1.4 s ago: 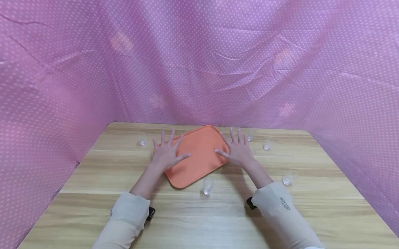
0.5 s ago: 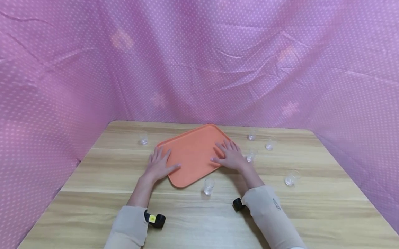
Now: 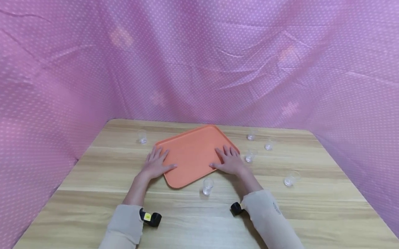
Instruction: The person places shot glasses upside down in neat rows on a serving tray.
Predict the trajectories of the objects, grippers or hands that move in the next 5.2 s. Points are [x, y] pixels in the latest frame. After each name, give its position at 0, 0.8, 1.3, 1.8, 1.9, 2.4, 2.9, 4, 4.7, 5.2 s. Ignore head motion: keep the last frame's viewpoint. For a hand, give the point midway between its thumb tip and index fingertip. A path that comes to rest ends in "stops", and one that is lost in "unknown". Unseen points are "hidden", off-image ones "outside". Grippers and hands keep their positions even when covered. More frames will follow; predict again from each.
right hand: [211, 156] [217, 152] [218, 153] [222, 152] [223, 152] [222, 153] [223, 157] [220, 154] [224, 150] [228, 150]

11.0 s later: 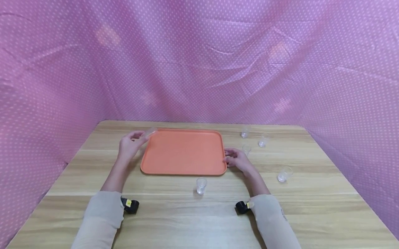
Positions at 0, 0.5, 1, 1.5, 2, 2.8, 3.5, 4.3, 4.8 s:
clear shot glass: [148, 134] [153, 136] [153, 141] stops
left hand: [144, 135] [148, 133] [151, 134] [151, 135] [151, 136] [153, 132] [188, 157] [201, 182] [200, 186]

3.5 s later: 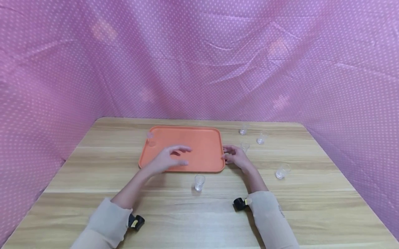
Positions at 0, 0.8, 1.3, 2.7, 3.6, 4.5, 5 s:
clear shot glass: [199, 183] [199, 182] [200, 183] [200, 183] [200, 183] [201, 182] [194, 172]
left hand: [187, 155] [201, 180] [199, 184] [199, 189] [199, 190] [199, 188] [194, 176]

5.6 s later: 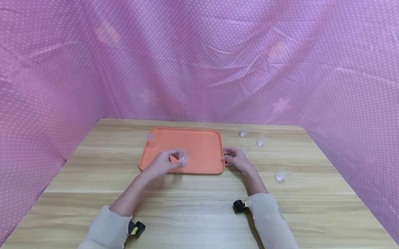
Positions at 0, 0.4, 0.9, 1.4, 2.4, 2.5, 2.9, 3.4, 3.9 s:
clear shot glass: [183, 157] [174, 149] [164, 143] [161, 137] [159, 142] [159, 143] [159, 141] stops
left hand: [182, 160] [173, 151] [163, 145] [158, 139] [156, 134] [157, 134] [157, 131] [158, 132] [159, 134]

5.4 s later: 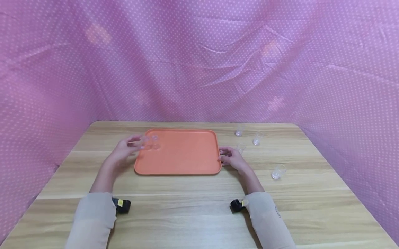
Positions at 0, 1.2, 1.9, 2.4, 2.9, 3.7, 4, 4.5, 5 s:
clear shot glass: [241, 150] [241, 150] [241, 150] [239, 151] [239, 151] [239, 151] [238, 152] [238, 151] [232, 148]
left hand: [139, 142] [136, 154] stops
right hand: [216, 154] [215, 154] [234, 139] [236, 149] [235, 153] [234, 154] [233, 153] [233, 152] [227, 149]

